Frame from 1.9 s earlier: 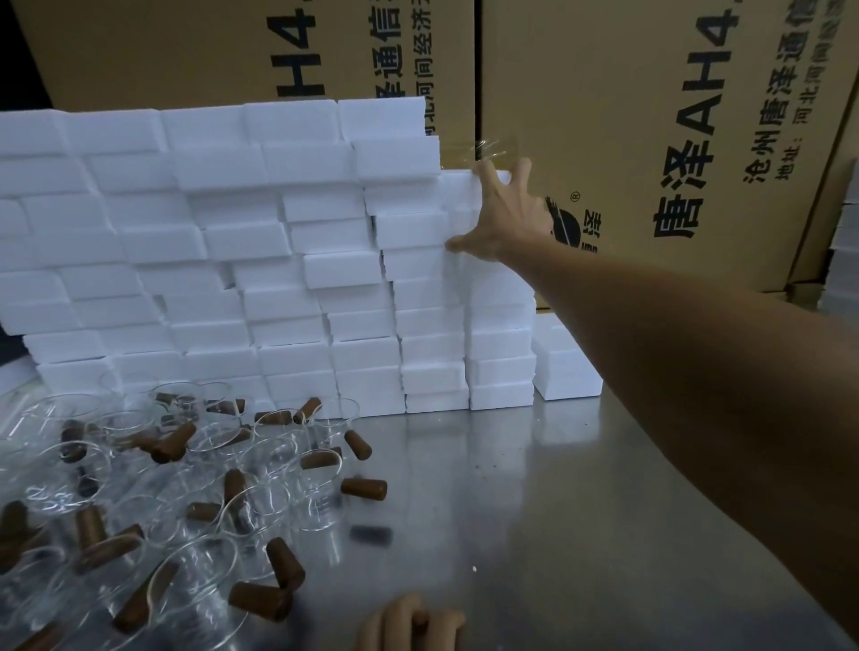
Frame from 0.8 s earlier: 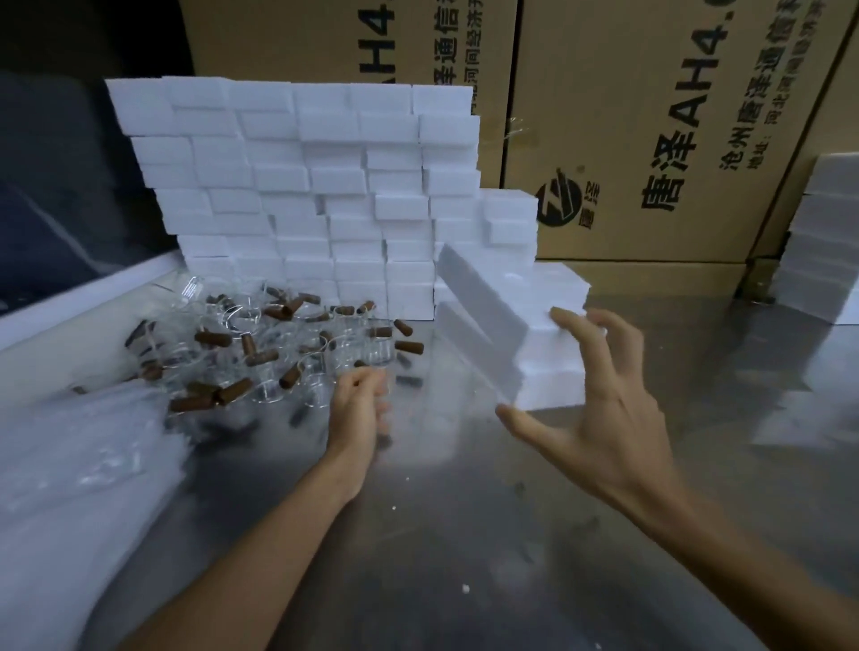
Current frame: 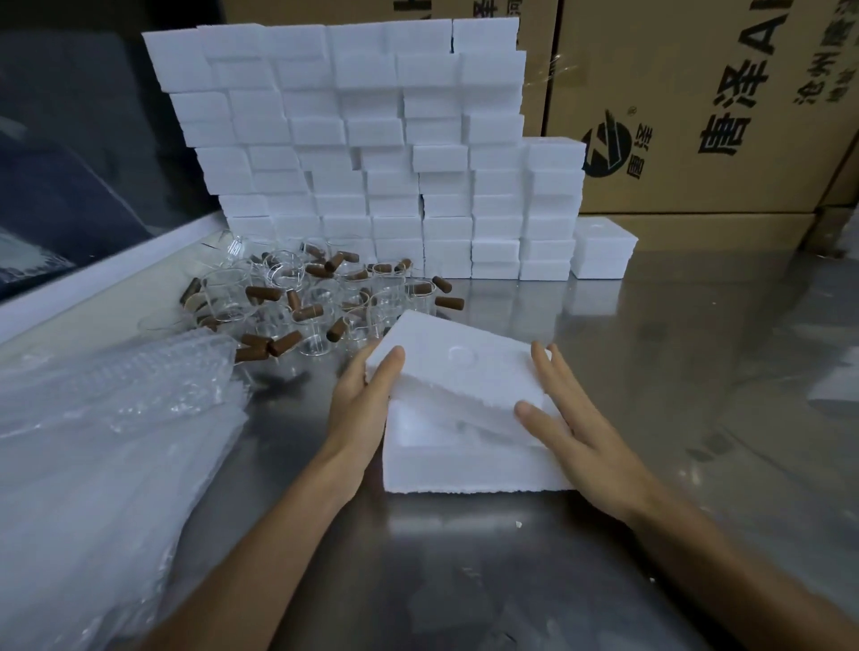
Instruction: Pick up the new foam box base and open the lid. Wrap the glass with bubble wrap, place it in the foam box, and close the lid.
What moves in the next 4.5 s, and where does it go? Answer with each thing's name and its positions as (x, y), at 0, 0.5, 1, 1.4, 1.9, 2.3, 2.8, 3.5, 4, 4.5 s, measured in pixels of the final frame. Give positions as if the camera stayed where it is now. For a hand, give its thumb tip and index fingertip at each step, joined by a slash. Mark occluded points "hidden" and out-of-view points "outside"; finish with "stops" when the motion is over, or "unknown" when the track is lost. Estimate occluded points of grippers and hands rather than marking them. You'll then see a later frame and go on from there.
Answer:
white foam box lid: (463, 372) (462, 359) (471, 352) (467, 365) (457, 366) (442, 364) (431, 373) stops
glass cup with wooden handle: (369, 337) (369, 337) (369, 337) (369, 337) (369, 337) (369, 337) (372, 337) (371, 319) (407, 314) (425, 353)
left hand: (395, 350)/(399, 347) (410, 348)/(388, 358) (411, 351)/(410, 389) (408, 371)/(402, 363) (414, 365)/(402, 349) (389, 353)/(383, 340) (319, 391)/(324, 397) (359, 410)/(353, 382) (405, 377)/(347, 299) (417, 395)/(393, 309)
right hand: (517, 413)/(533, 339) (520, 380)/(563, 338) (533, 358)/(544, 344) (521, 376)/(536, 353) (509, 376)/(516, 347) (484, 346)/(487, 320) (379, 334)/(392, 332) (386, 316)/(398, 311) (431, 334)/(440, 347) (460, 384)/(442, 301)

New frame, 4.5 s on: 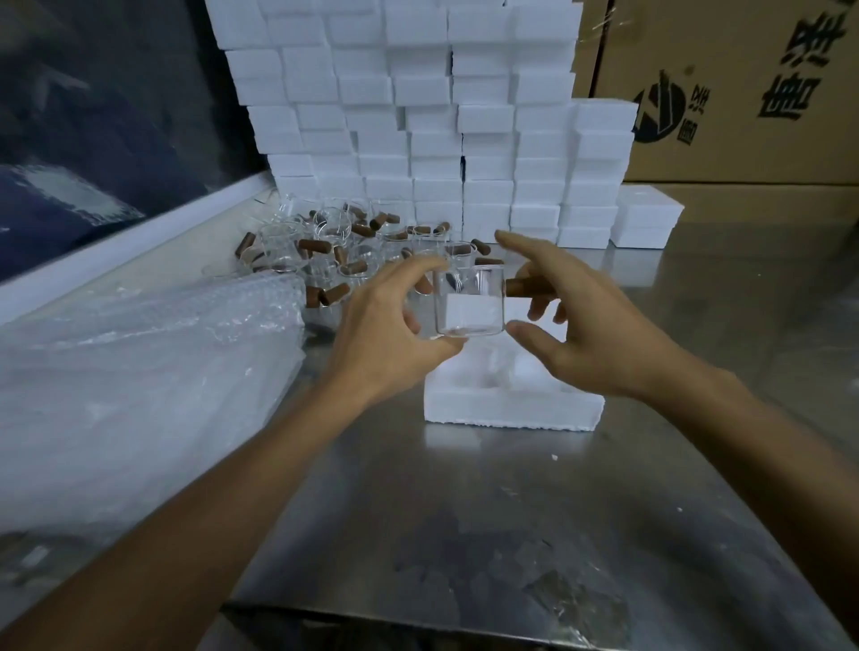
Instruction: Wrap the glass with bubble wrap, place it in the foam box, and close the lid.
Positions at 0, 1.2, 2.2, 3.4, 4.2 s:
glass cup with wooden handle: (472, 299) (488, 310) (503, 309) (515, 316) (613, 269)
bubble wrap bag: (154, 376) (133, 381) (166, 350) (271, 382) (533, 285)
left hand: (467, 336)/(447, 255) (314, 396)/(275, 294) (339, 327)/(334, 299) (305, 286)/(290, 315) (524, 279)/(532, 266)
right hand: (509, 326)/(496, 246) (494, 355)/(514, 282) (505, 355)/(523, 280) (517, 364)/(536, 293) (559, 284)/(601, 293)

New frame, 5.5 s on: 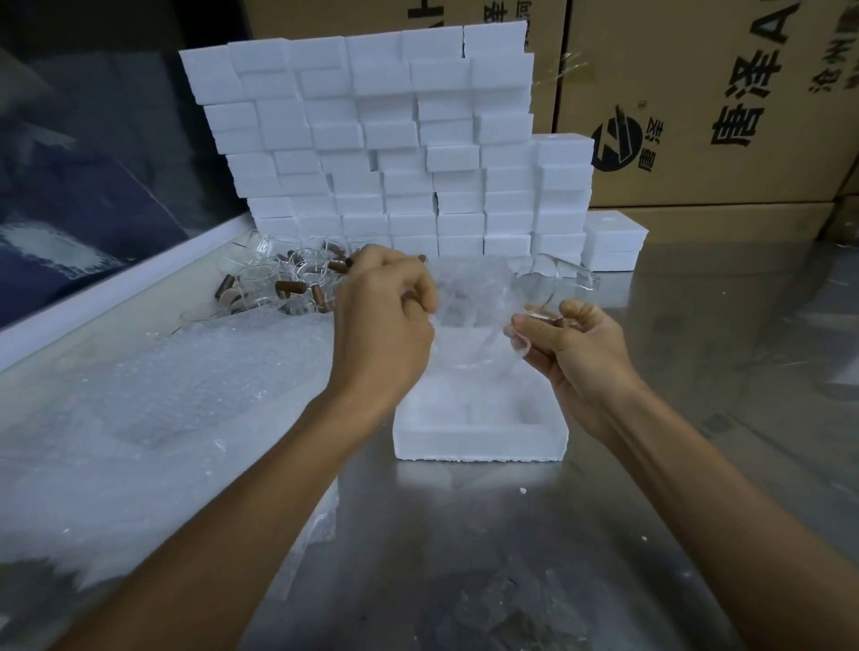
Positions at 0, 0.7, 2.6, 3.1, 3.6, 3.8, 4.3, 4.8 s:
glass cup with wooden handle: (557, 287) (504, 287) (496, 331) (492, 357) (471, 346) (444, 326) (479, 333) (485, 349)
bubble wrap bag: (470, 315) (476, 324) (543, 366) (558, 386) (537, 361) (498, 311) (531, 286) (515, 302)
left hand: (396, 308)/(435, 306) (482, 342)/(503, 310) (480, 284)/(466, 293) (527, 323)/(491, 325) (508, 296)/(475, 304) (448, 289)/(449, 287) (486, 306)/(487, 299) (481, 299)/(492, 305)
right hand: (510, 324)/(560, 308) (543, 257)/(509, 293) (569, 387)/(550, 376) unknown

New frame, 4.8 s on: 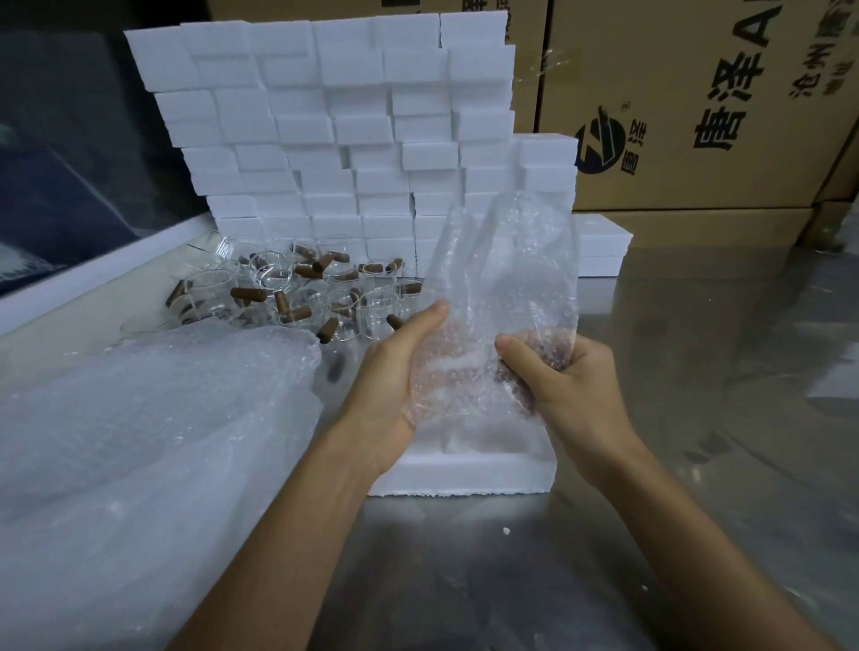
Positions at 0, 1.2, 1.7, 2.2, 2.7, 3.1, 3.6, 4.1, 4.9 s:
glass cup with wooden handle: (463, 369) (466, 391) (489, 404) (486, 408) (479, 390) (476, 396) (467, 399) (438, 384) (494, 385)
bubble wrap bag: (497, 315) (469, 383) (489, 408) (492, 408) (486, 383) (481, 391) (471, 395) (451, 382) (499, 380)
left hand: (458, 313)/(471, 318) (423, 339)/(446, 335) (442, 378)/(456, 375) (541, 465)/(499, 456) (490, 424)/(483, 337) (529, 424)/(479, 355) (500, 435)/(492, 359) (479, 373)/(437, 363) (477, 375)/(482, 356)
right hand: (502, 338)/(513, 383) (524, 351)/(537, 408) (526, 351)/(542, 399) (510, 365)/(519, 395) (503, 365)/(505, 368) (486, 372)/(469, 389) (457, 401)/(483, 452) (492, 400)/(500, 342) (509, 376)/(504, 363)

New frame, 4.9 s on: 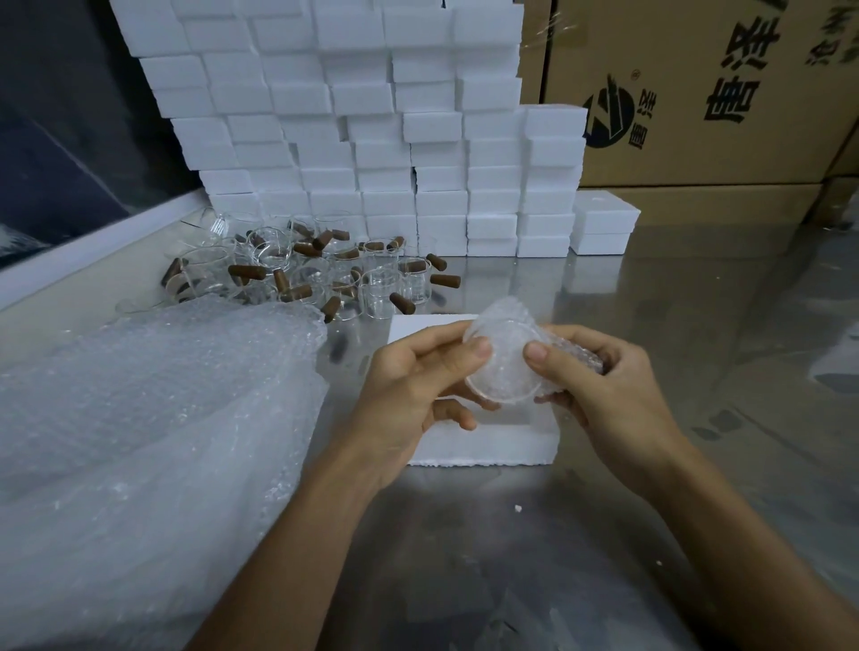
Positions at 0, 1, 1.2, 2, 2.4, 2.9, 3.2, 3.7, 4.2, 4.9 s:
white foam box lid: (443, 329) (443, 329) (443, 329) (443, 329) (443, 329) (443, 329) (443, 329) (443, 329) (443, 329) (470, 331)
glass cup with wooden handle: (507, 360) (507, 336) (509, 336) (466, 352) (431, 379) (456, 385) (462, 381) (460, 384) (457, 382) (468, 390)
bubble wrap bag: (513, 354) (500, 324) (501, 325) (474, 337) (444, 362) (463, 373) stops
left hand: (491, 349)/(494, 330) (481, 367)/(459, 292) (490, 367)/(460, 283) (471, 381)/(448, 296) (442, 391)/(434, 338) (474, 406)/(462, 342) (486, 409)/(461, 349) (487, 406)/(458, 347) (476, 392)/(446, 341) (427, 335)/(409, 316)
right hand: (525, 350)/(516, 337) (563, 317)/(533, 314) (565, 320)/(540, 306) (541, 329)/(536, 304) (490, 359)/(493, 339) (518, 359)/(516, 344) (523, 366)/(521, 358) (519, 376)/(515, 369) (527, 372)/(522, 374) (532, 345)/(535, 322)

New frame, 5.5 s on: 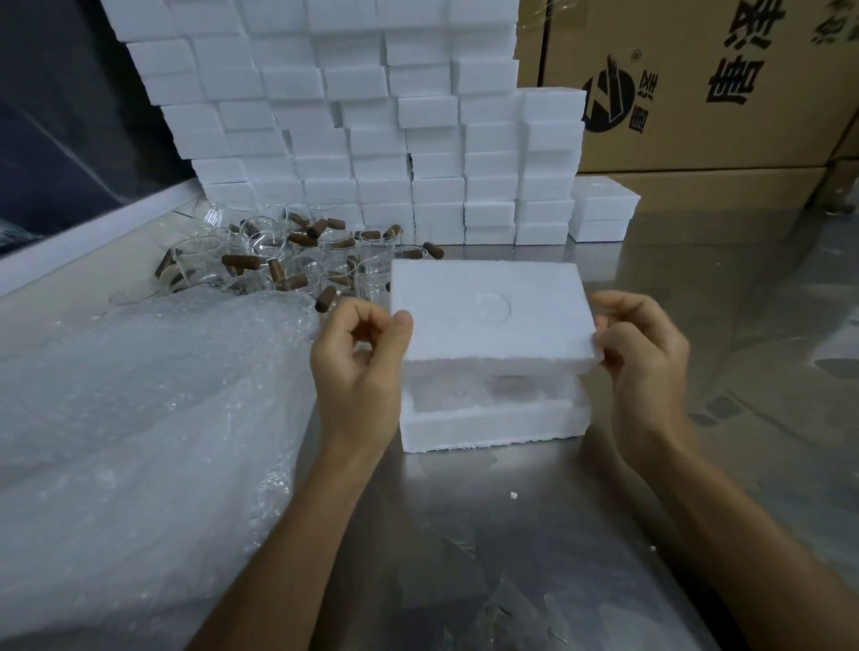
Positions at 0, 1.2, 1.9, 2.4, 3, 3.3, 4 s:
white foam box lid: (493, 315) (499, 355) (480, 342) (483, 339) (484, 341) (481, 340) (492, 337)
left hand: (404, 315)/(396, 335) (434, 334)/(432, 315) (415, 316)/(417, 304) (446, 344)/(413, 304) (432, 405)/(411, 319) (430, 402)/(409, 319) (430, 334)/(438, 325)
right hand: (600, 340)/(584, 306) (582, 338)/(568, 335) (532, 329)/(532, 298) (533, 324)/(535, 291) (537, 333)/(533, 302) (532, 328)/(535, 290) (544, 335)/(545, 287)

